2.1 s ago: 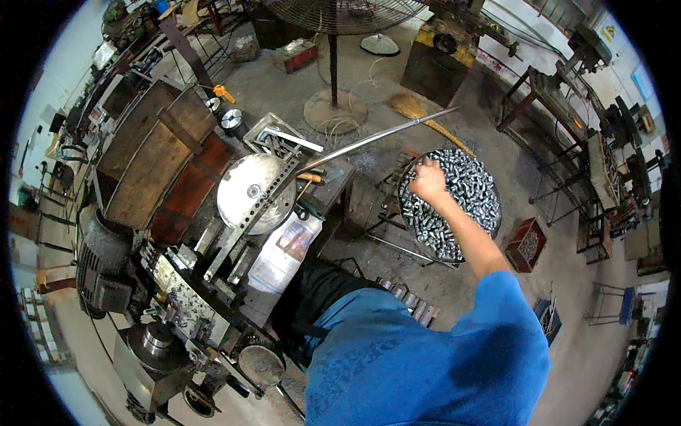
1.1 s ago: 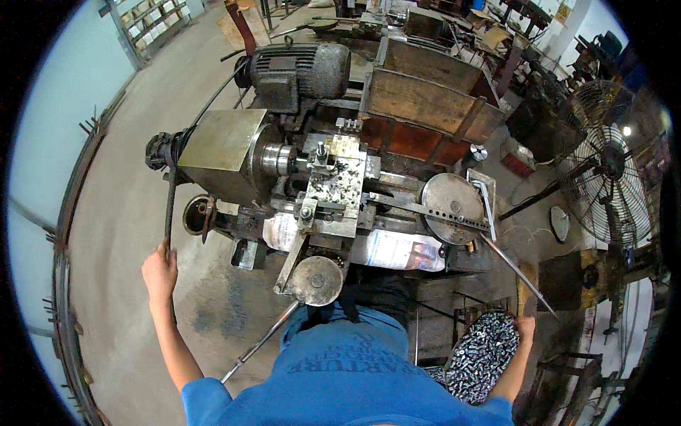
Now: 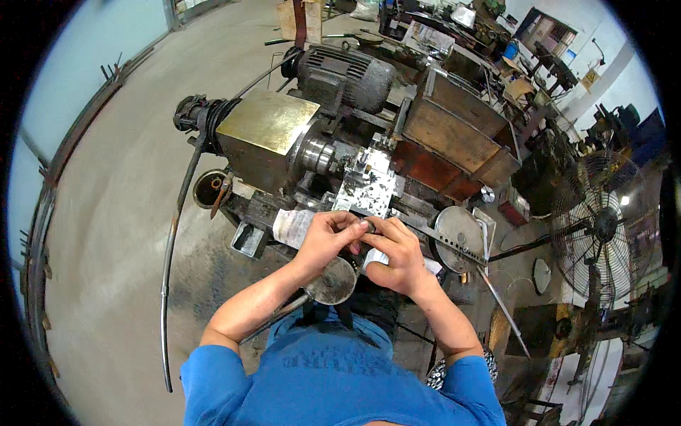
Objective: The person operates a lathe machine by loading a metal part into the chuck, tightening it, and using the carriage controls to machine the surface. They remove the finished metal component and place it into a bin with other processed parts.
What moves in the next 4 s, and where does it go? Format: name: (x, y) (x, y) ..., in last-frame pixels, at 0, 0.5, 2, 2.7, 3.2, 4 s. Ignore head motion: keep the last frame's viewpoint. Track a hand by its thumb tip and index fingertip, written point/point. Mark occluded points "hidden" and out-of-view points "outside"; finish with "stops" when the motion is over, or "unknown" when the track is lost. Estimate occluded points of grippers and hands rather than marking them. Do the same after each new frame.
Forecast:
small cylindrical metal part: (364, 225) (336, 159) (331, 168) stops
steel feed lever on large disc: (504, 311) (504, 311) (505, 306) (460, 324) (476, 319) (504, 312)
steel feed lever on small disc: (271, 319) (271, 319) (271, 319) (256, 330) (250, 331) (246, 336)
lathe carriage with tool post: (367, 184) (367, 184) (367, 184) (376, 187) (383, 186) (373, 193)
left hand: (365, 224)/(362, 233) (173, 216)/(175, 204) (230, 237)/(232, 232) (252, 339)/(258, 337) (251, 339)/(258, 335) (249, 242)/(238, 243)
right hand: (373, 263)/(365, 238) (340, 179)/(343, 173) (494, 296)/(500, 282) (449, 361)/(455, 360) (476, 344)/(484, 340) (443, 323)/(449, 312)

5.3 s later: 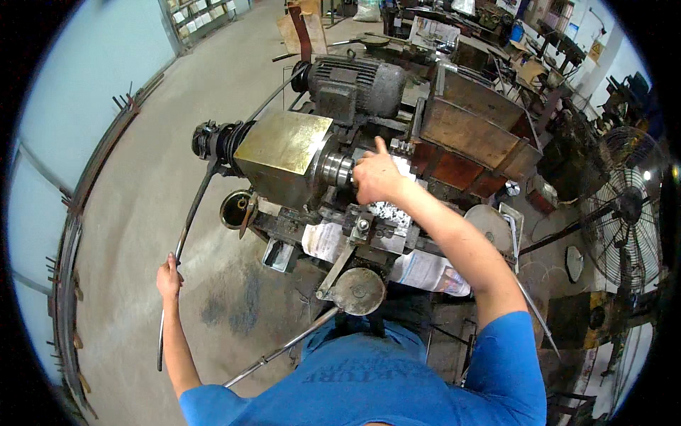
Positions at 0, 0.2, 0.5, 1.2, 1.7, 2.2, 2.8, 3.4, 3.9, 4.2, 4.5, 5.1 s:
small cylindrical metal part: (356, 174) (349, 172) (353, 175) (383, 244) (388, 247) (389, 247) (387, 250) (383, 252) (379, 253) (374, 261) (374, 267) (374, 275)
long curved chuck lever: (177, 258) (197, 261) (201, 268) (212, 263) stops
left hand: (174, 259)/(178, 272) (199, 267)/(195, 279) (208, 272)/(198, 274) (379, 238)/(381, 222) (385, 240)/(396, 233) (385, 241)/(397, 233) (383, 246)/(389, 235) (384, 248)/(385, 231) (379, 249)/(384, 234) (378, 255)/(375, 235) (415, 286)/(427, 240) (393, 213)/(408, 185)
right hand: (366, 193)/(366, 185) (361, 193)/(361, 186) (362, 205)/(360, 190) (395, 278)/(389, 255) (402, 281)/(393, 259) (401, 279)/(393, 258) (398, 282)/(389, 262) (392, 280)/(388, 262) (390, 280)/(389, 264) (385, 285)/(386, 273) (378, 294)/(379, 288) (389, 302)/(387, 289)

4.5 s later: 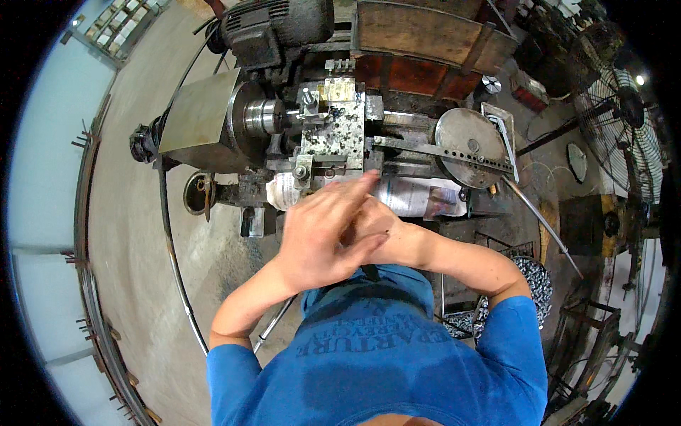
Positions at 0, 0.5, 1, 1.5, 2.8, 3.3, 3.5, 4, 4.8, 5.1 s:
small cylindrical metal part: (338, 212) (342, 222) (432, 17) hidden hidden hidden hidden hidden hidden hidden
small cylindrical metal part: hidden hidden hidden hidden (513, 267) (374, 208) (355, 203) (325, 184) (291, 107) (291, 108)
long curved chuck lever: (173, 262) (173, 262) (173, 262) (173, 262) (173, 262) (173, 262) (173, 262) (173, 262) (186, 275) (157, 266)
left hand: (374, 235)/(372, 173) (317, 151)/(321, 110) (180, 239)/(170, 221) (179, 252)/(188, 254) (157, 243)/(153, 236) (358, 202)/(376, 204) (335, 203)/(355, 206) (280, 202)/(277, 185) (195, 281)/(190, 284) (160, 284)/(158, 282)
right hand: (341, 248)/(342, 240) (361, 251)/(357, 236) (435, 26)/(436, 19) (535, 182)/(537, 163) (508, 275)/(509, 267) (390, 253)/(365, 223) (369, 245)/(348, 219) (319, 199)/(317, 184) (282, 118)/(293, 110) (279, 110)/(291, 105)

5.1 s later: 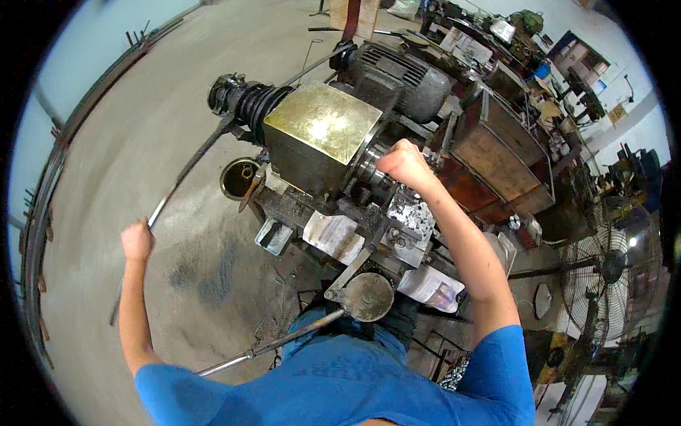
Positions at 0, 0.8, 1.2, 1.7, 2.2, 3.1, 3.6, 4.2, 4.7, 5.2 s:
small cylindrical metal part: (385, 167) (379, 175) (379, 175) (379, 175) (379, 175) (379, 175) (379, 175) (389, 170) (397, 183) (390, 241)
long curved chuck lever: (158, 213) (163, 213) (163, 213) (163, 213) (163, 213) (163, 213) (163, 213) (167, 231) (193, 249) (198, 244)
steel feed lever on large disc: (513, 343) (513, 343) (496, 346) (468, 349) (482, 347) (511, 338) stops
steel feed lever on small disc: (271, 345) (271, 345) (271, 345) (277, 331) (271, 331) stops
lathe carriage with tool post: (411, 216) (411, 216) (388, 208) (393, 206) (405, 208) (415, 212) stops
short black switch handle: hidden (256, 220) (271, 229) (271, 229) (271, 229) (253, 232) (247, 235) hidden hidden hidden
left hand: (148, 231)/(147, 228) (255, 232)/(258, 224) (255, 282)/(255, 271) (267, 338)/(276, 336) (267, 339)/(274, 333) (265, 234)/(253, 236) (251, 241)/(245, 232) (165, 233)/(166, 243) (211, 246)/(199, 246) (391, 250)/(393, 228)
right hand: (386, 166)/(394, 168) (501, 294)/(501, 287) (492, 360)/(500, 354) (451, 380)/(457, 378) (477, 366)/(485, 365) (449, 338)/(455, 323) (422, 424)/outside (389, 193)/(391, 184) (400, 197)/(399, 185) (401, 288)/(400, 269)

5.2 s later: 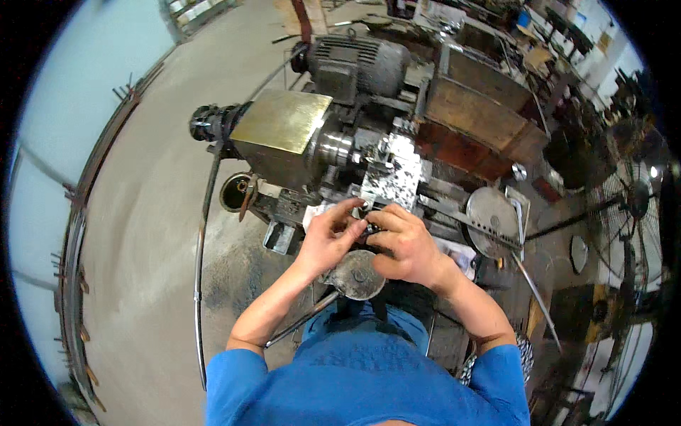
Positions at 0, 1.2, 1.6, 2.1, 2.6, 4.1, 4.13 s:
small cylindrical metal part: (364, 216) (369, 232) (371, 234) (371, 236) (374, 239) (377, 249) (378, 249)
left hand: (363, 224)/(362, 202) (361, 221)/(369, 216) (364, 232)/(366, 224) (368, 235)/(367, 225) (370, 239)/(368, 223) (376, 242)/(375, 229) (376, 241)/(375, 230)
right hand: (379, 260)/(374, 241) (381, 265)/(371, 240) (383, 267)/(371, 243) (390, 265)/(372, 246) (385, 273)/(372, 252) stops

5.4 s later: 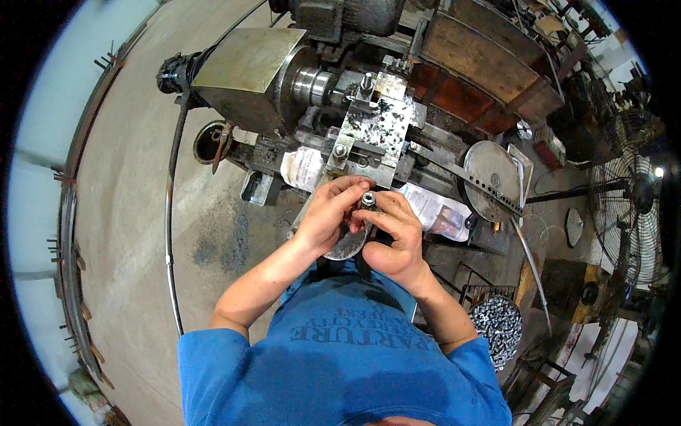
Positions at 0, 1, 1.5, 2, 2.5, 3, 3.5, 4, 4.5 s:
small cylindrical metal part: (368, 199) (373, 204) (374, 206) (393, 193) (509, 43) hidden hidden hidden hidden
left hand: (362, 185)/(373, 186) (373, 188)/(384, 190) (377, 186)/(385, 188) (356, 185)/(364, 186) (231, 173)/(231, 157) (168, 190)/(169, 188) (162, 184)/(165, 184) (167, 174)/(168, 176) (174, 169)/(175, 171)
right hand: (371, 244)/(363, 214) (371, 239)/(367, 221) (368, 238)/(368, 223) (389, 224)/(386, 200) (504, 55)/(506, 36) (338, 414)/(294, 421) (491, 277)/(500, 248) (482, 308)/(485, 305) (473, 300)/(479, 298)

